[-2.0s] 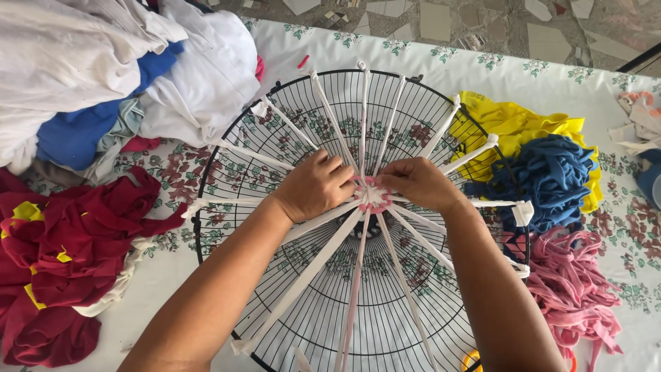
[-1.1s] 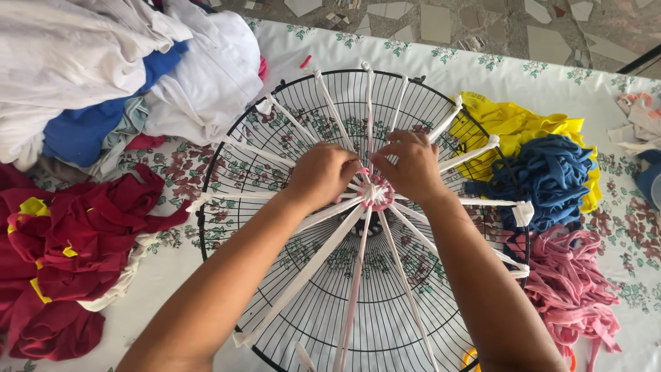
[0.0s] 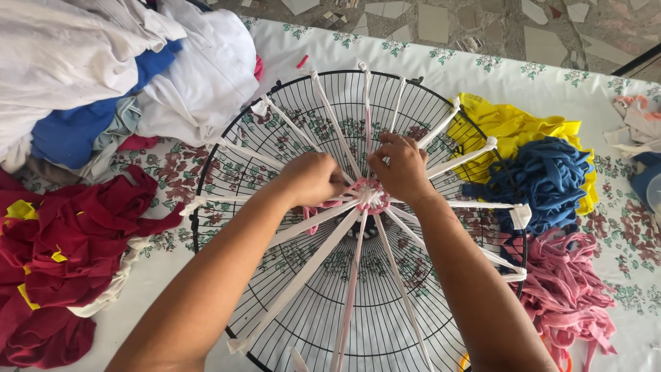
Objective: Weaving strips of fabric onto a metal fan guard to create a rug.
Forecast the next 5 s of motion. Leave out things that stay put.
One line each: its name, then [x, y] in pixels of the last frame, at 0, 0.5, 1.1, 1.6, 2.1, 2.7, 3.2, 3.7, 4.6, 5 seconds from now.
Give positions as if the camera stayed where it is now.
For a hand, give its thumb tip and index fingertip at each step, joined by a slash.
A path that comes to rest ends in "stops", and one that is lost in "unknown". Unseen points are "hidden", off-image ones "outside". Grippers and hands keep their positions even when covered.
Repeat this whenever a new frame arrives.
pink fabric strip: [313, 215] [332, 198] [342, 165] [338, 140] [331, 181] [342, 171] [351, 171] [325, 202] [352, 169] [344, 176]
left hand: [341, 191]/[329, 197] [321, 215]/[318, 207] [353, 150]/[357, 144] [332, 186]/[323, 173] [334, 189]/[321, 128] [329, 165]/[337, 173] [337, 177]/[333, 177] [354, 170]/[348, 181] [345, 170]/[346, 171] [327, 180]/[314, 182]
right hand: [371, 158]/[373, 162] [369, 158]/[372, 158] [342, 162]/[347, 116] [345, 138]/[333, 124] [334, 169]/[335, 172] [374, 161]/[368, 156] [371, 176]/[368, 173] [366, 173]/[367, 183] [370, 173]/[373, 172] [372, 174]/[375, 171]

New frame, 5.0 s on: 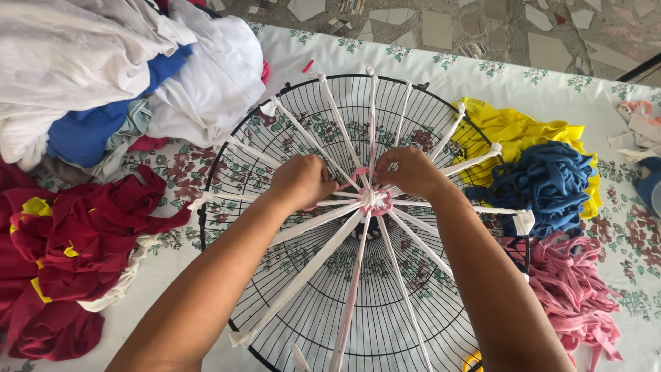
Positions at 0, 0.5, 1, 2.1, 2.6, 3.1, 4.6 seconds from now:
pink fabric strip: [349, 181] [329, 182] [320, 224] [316, 182] [309, 166] [349, 177] [382, 236]
left hand: [332, 185]/[320, 187] [321, 190]/[319, 188] [312, 236]/[311, 236] [272, 117]/[314, 135] [310, 212]/[309, 210] [315, 199]/[317, 206] [332, 203]/[333, 203]
right hand: [377, 179]/[379, 176] [375, 181]/[379, 177] [377, 176]/[377, 179] [328, 203]/[313, 189] [311, 179]/[304, 177] [321, 212]/[335, 206] [405, 230]/[382, 229]

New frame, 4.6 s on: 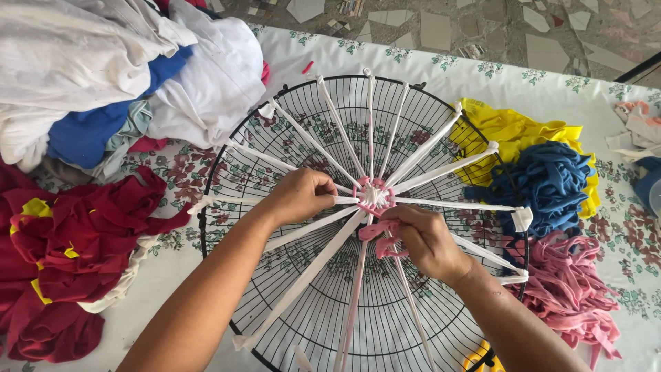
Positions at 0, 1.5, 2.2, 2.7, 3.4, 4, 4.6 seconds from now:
pink fabric strip: [380, 235] [371, 253] [363, 234] [387, 192] [317, 226] [371, 229] [405, 217]
left hand: [330, 202]/[331, 202] [349, 198]/[347, 199] [339, 209]/[333, 206] [340, 202]/[345, 198] [339, 201]/[339, 203] [341, 201]/[340, 203] [339, 209]/[339, 209]
right hand: [403, 228]/[380, 227] [387, 258]/[378, 220] [390, 272]/[391, 270] [397, 200]/[403, 189] [338, 244]/[335, 243] [399, 223]/[379, 221] [453, 202]/[448, 184]

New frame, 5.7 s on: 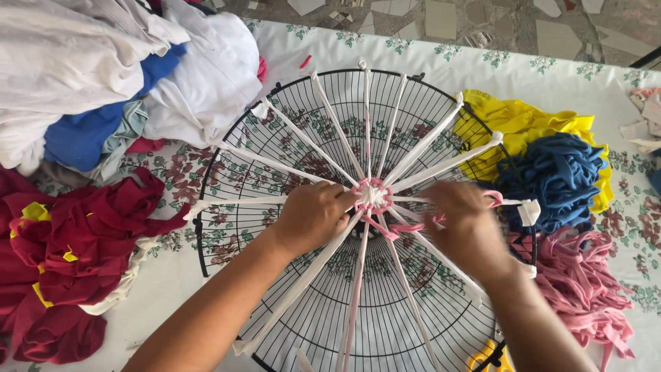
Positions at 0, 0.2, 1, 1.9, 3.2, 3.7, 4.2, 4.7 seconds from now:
pink fabric strip: [418, 225] [456, 208] [430, 214] [430, 211] [436, 208] [434, 210] [396, 231] [411, 222]
left hand: [343, 212]/[347, 205] [340, 211]/[338, 215] [358, 227]/[352, 220] [354, 204]/[361, 210] [355, 209]/[350, 206] [357, 204]/[355, 207] [360, 205]/[353, 209] [367, 212]/[365, 214]
right hand: [426, 213]/[420, 192] [364, 236]/[360, 221] [390, 243]/[379, 238] [370, 251]/[368, 249] [377, 238]/[379, 242] [364, 224]/[372, 226] [387, 221]/[388, 227] [443, 218]/[418, 199]

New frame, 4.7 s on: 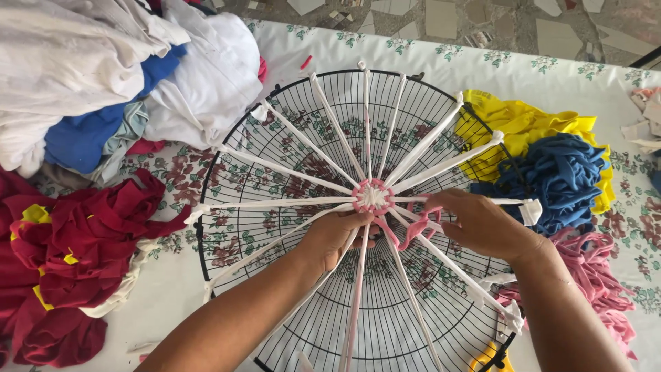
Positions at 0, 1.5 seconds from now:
pink fabric strip: [415, 225] [401, 229]
right hand: [448, 222]/[423, 203] [429, 221]/[414, 209]

